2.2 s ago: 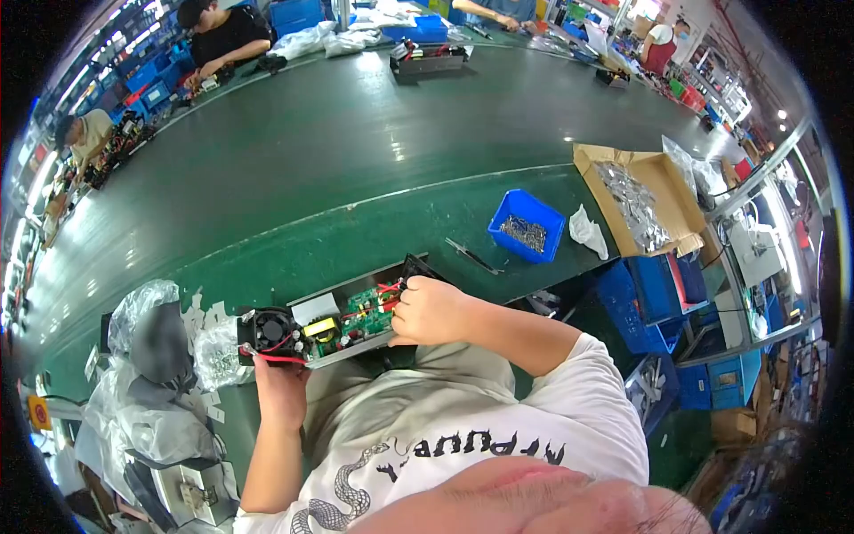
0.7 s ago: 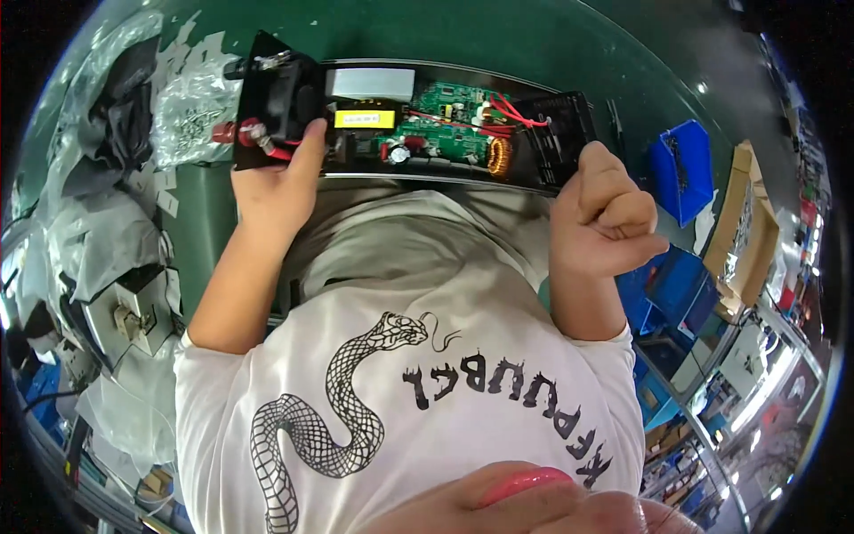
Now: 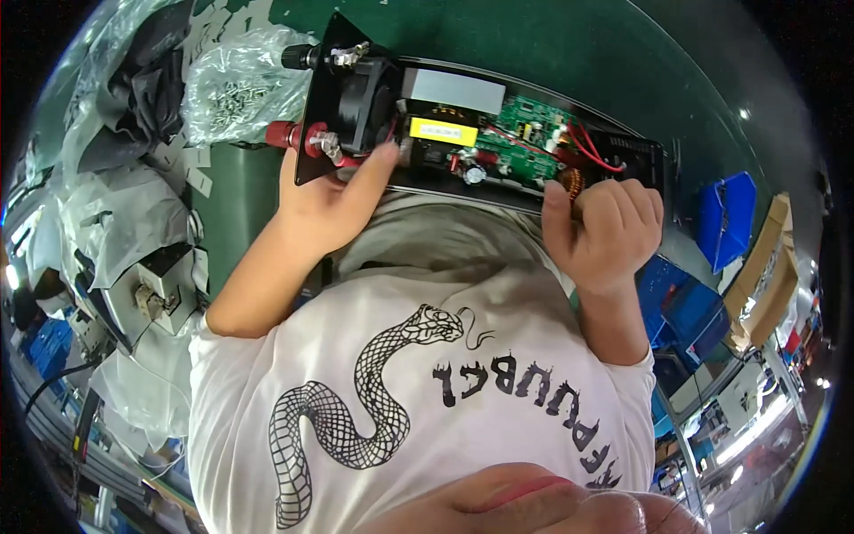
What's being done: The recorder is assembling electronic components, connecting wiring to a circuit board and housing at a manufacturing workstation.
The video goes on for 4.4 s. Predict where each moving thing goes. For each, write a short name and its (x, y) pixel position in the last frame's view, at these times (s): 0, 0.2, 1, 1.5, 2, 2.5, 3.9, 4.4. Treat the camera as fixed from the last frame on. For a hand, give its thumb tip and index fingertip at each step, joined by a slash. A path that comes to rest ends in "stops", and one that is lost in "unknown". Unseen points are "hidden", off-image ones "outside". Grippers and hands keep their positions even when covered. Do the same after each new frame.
open black inverter housing with circuit board: (474, 131) (470, 129) (477, 134) (483, 136) (483, 138) (483, 136) (514, 146) (513, 148)
left hand: (388, 163)/(379, 112) (227, 113)/(312, 66) (325, 77)/(364, 72) (282, 72)/(325, 47) (356, 114)/(357, 94) (348, 138)/(338, 94) (372, 145)/(333, 78) (378, 146)/(363, 106)
right hand: (554, 178)/(586, 217) (557, 178)/(585, 218) (540, 177)/(574, 211) (541, 180)/(576, 214) (574, 232)/(591, 238) (571, 229)/(590, 232) (553, 218)/(579, 225) (584, 274)/(597, 249)

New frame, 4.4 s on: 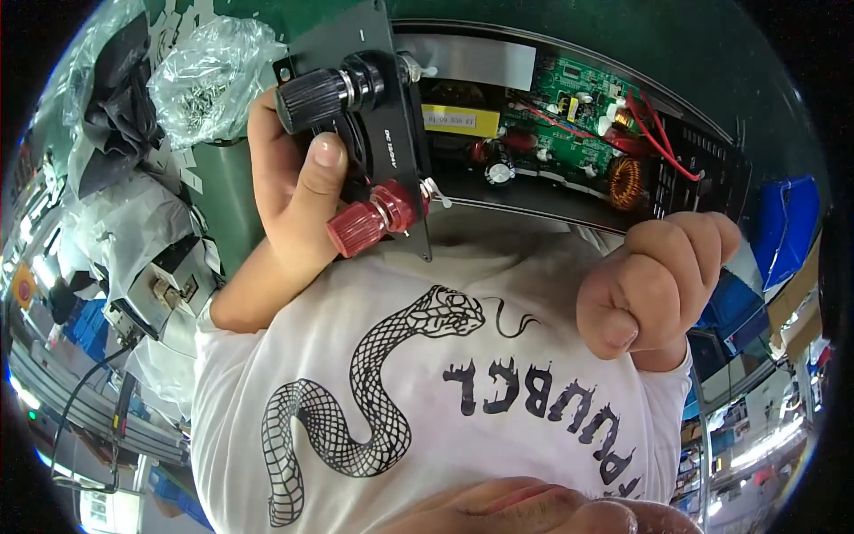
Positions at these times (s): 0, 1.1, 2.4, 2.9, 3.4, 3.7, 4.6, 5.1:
open black inverter housing with circuit board: (507, 127) (533, 134) (536, 128) (482, 48) (508, 41) (503, 39) (549, 78) (549, 78)
left hand: (323, 143)/(318, 87) (284, 145)/(326, 70) (290, 144)/(320, 84) (272, 56)/(279, 31) (288, 52)/(291, 22) (286, 46)/(290, 22) (348, 256)/(329, 250) (500, 256)/(545, 245)
right hand: (598, 305)/(626, 262) (586, 335)/(635, 307) (585, 320)/(634, 298) (669, 302)/(684, 269) (738, 223)/(742, 210) (729, 212)/(732, 205) (694, 245)/(685, 232) (564, 212)/(547, 216)

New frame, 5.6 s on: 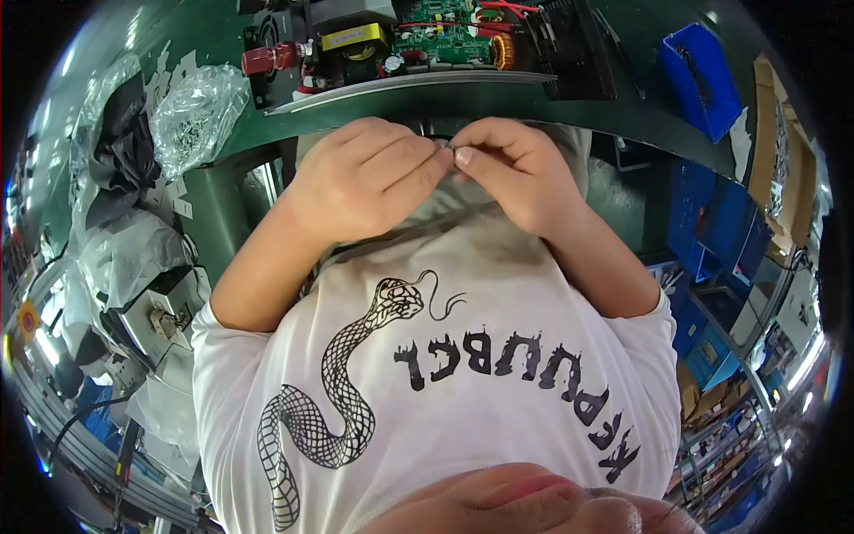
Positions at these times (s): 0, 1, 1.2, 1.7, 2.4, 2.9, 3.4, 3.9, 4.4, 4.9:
open black inverter housing with circuit board: (424, 47) (409, 54) (408, 53) (413, 51) (414, 66) (415, 82) (403, 76) (412, 43) (416, 22) (416, 22)
left hand: (418, 175)/(441, 150) (424, 109)/(428, 94) (417, 110)/(423, 99) (427, 107)/(441, 89) (413, 132)/(427, 105) (407, 156)/(419, 132) (429, 147)/(432, 115) (460, 109)/(451, 94) (219, 134)/(214, 133) (203, 117)/(200, 120)
right hand: (459, 152)/(450, 147) (473, 100)/(467, 87) (475, 99)/(470, 86) (473, 96)/(483, 93) (480, 123)/(494, 91) (492, 146)/(502, 122) (487, 133)/(472, 97) (500, 91)/(496, 87) (536, 112)/(538, 83) (441, 136)/(438, 111)

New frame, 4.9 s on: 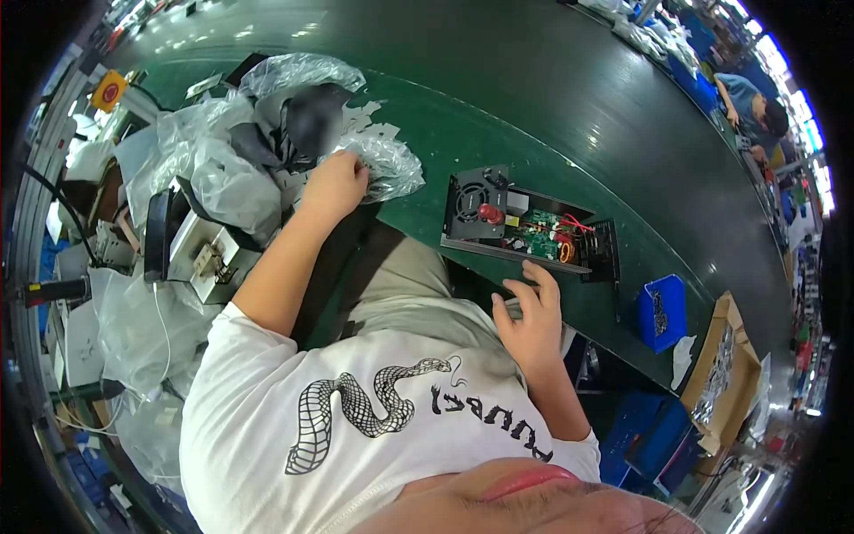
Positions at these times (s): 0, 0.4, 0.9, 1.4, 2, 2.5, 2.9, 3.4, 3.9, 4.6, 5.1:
open black inverter housing with circuit board: (527, 227) (527, 227) (527, 227) (527, 227) (527, 227) (522, 228) (526, 225) (540, 190) (630, 134) (664, 95) (664, 95)
open black inverter housing with circuit board: hidden hidden hidden hidden hidden hidden hidden (477, 66) (477, 66) (490, 53) (517, 118)
left hand: (363, 171)/(356, 170) (357, 166)/(351, 172) (386, 221)/(384, 222) (454, 292)/(444, 300) (449, 269)/(447, 280) (449, 275)/(445, 284) (451, 274)/(441, 283) (442, 251)/(435, 251) (445, 240)/(438, 239) (446, 237)/(438, 236) (413, 189)/(423, 197)
right hand: (501, 298)/(510, 283) (498, 303)/(507, 289) (481, 314)/(487, 298) (462, 306)/(466, 294) (489, 269)/(492, 266) (489, 265)/(496, 266) (497, 256)/(506, 246) (527, 227)/(522, 198) (631, 158)/(634, 138) (477, 72)/(494, 69) (513, 153)/(546, 148)

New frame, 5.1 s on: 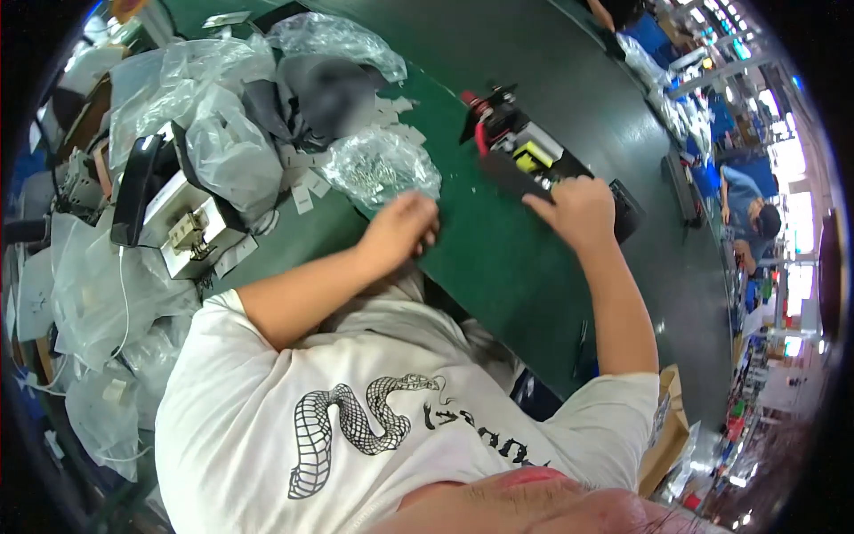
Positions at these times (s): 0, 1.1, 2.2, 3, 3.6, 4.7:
open black inverter housing with circuit board: (547, 167) (495, 304) (503, 302) (489, 306) (494, 307) (483, 307)
left hand: (426, 206)/(431, 216) (457, 282)/(436, 258) (456, 264)/(439, 255) (441, 245)/(439, 234) (425, 237)/(419, 219) (439, 252)/(427, 226)
right hand: (532, 200)/(564, 205) (473, 339)/(514, 338) (559, 412)/(550, 349) (590, 431)/(602, 397) (527, 363)/(540, 352) (568, 354)/(579, 335)

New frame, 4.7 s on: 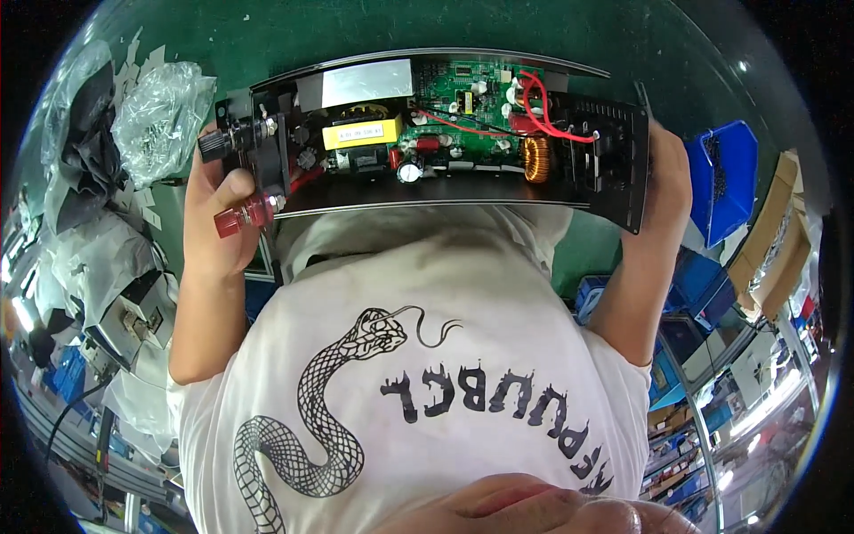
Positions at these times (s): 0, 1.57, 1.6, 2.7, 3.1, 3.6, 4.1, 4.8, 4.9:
open black inverter housing with circuit board: (427, 136) (427, 134) (428, 134) (435, 134) (461, 129) (463, 127) (444, 135) (445, 125) (445, 126)
black metal tweezers: (645, 104) (658, 183) (659, 184) (664, 202) (687, 223) (684, 215) (600, 183) (478, 161) (477, 164)
left hand: (247, 163)/(247, 117) (299, 163)/(284, 114) (291, 163)/(282, 115) (270, 158)/(273, 111) (257, 171)/(259, 117) (253, 174)/(253, 120) (257, 159)/(254, 118) (250, 142)/(259, 113) (250, 140)/(260, 113)
right hand: (629, 152)/(639, 113) (694, 218)/(681, 158) (694, 216)/(683, 162) (698, 248)/(675, 180) (704, 281)/(722, 221) (708, 276)/(720, 218) (611, 205)/(638, 170) (524, 170)/(510, 153) (536, 179)/(519, 163)

